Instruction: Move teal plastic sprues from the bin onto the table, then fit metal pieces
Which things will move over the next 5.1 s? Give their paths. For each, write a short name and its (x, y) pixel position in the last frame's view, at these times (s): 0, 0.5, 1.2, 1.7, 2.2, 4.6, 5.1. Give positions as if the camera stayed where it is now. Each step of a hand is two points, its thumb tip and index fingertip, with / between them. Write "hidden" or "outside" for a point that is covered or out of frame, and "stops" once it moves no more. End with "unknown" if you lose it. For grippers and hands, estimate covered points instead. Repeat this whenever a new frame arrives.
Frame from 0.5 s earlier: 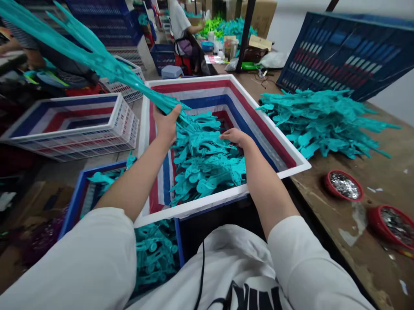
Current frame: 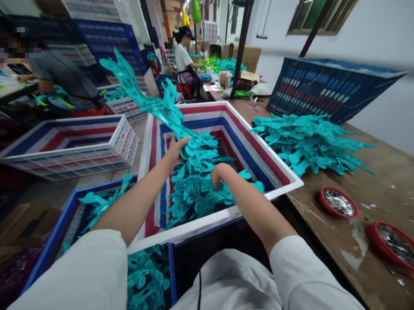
teal plastic sprue: (154, 105) (153, 110) (187, 124) (184, 128) (173, 124) hidden hidden
teal plastic sprue: hidden hidden (218, 86) (188, 135) (206, 109) hidden hidden
left hand: (193, 137)/(194, 132) (195, 139)/(192, 136) (202, 140)/(196, 140) (198, 136)/(196, 139) (198, 145)/(196, 130) unknown

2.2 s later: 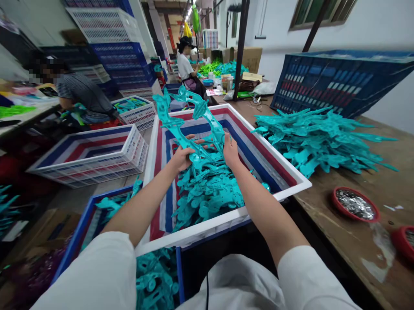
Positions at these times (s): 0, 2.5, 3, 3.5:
teal plastic sprue: hidden hidden (166, 123) (175, 72)
right hand: (225, 129)/(214, 132) (206, 160)/(211, 153) (204, 143)/(205, 150) (221, 133)/(227, 139)

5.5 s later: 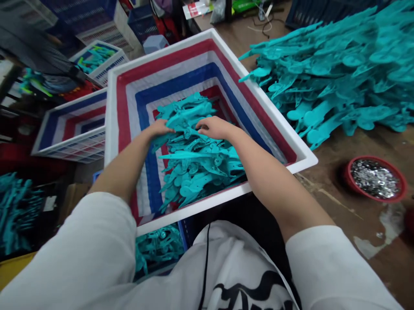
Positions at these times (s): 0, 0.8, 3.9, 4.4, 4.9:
teal plastic sprue: hidden hidden (158, 93) (301, 8) hidden
left hand: (178, 131)/(172, 129) (182, 148)/(189, 136) (183, 125)/(192, 112) (177, 158)/(190, 151) (190, 140)/(188, 138)
right hand: (199, 134)/(193, 130) (320, 10)/(271, 18) (186, 127)/(181, 114) (281, 24)/(252, 53) (210, 130)/(208, 126)

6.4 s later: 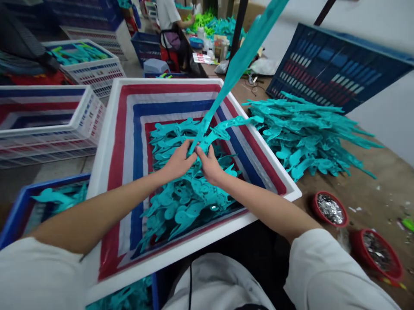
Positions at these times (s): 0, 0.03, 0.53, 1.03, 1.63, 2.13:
teal plastic sprue: (232, 79) (231, 79) (168, 93) (188, 112) (191, 105) (196, 102)
teal plastic sprue: (223, 129) (222, 130) (220, 133) (222, 136) (223, 135) (234, 128)
left hand: (197, 151)/(199, 146) (196, 150)/(198, 147) (169, 133)/(167, 132) (176, 140)/(172, 135) (177, 137)/(174, 132) (179, 138)/(176, 132)
right hand: (192, 145)/(198, 141) (191, 146)/(198, 143) (188, 157)/(196, 152) (193, 159)/(199, 152) (195, 158)/(200, 152) (225, 127)/(224, 129)

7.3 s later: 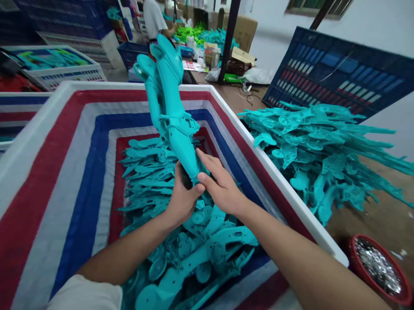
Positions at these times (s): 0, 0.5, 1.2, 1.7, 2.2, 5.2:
teal plastic sprue: (176, 116) (160, 129) (150, 131) (172, 120) (162, 127) hidden
teal plastic sprue: (155, 103) (193, 144) (177, 137) (321, 106) hidden hidden
left hand: (200, 178)/(193, 150) (189, 189)/(180, 160) (196, 175)/(183, 152) (186, 165)/(172, 146) (168, 154)/(170, 138) unknown
right hand: (193, 172)/(189, 147) (192, 202)/(191, 138) (180, 200)/(175, 152) (232, 141)/(235, 119) (248, 142)/(265, 108) (237, 140)/(238, 147)

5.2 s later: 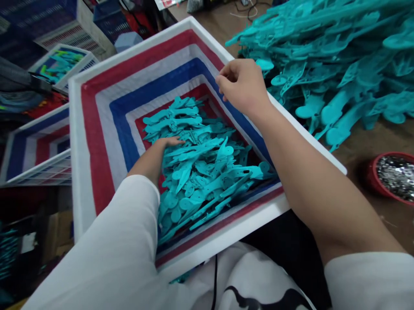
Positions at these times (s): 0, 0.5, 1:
teal plastic sprue: hidden (202, 128) (194, 121)
right hand: (214, 76)/(218, 84) (209, 84)/(212, 97) (210, 88)/(212, 99)

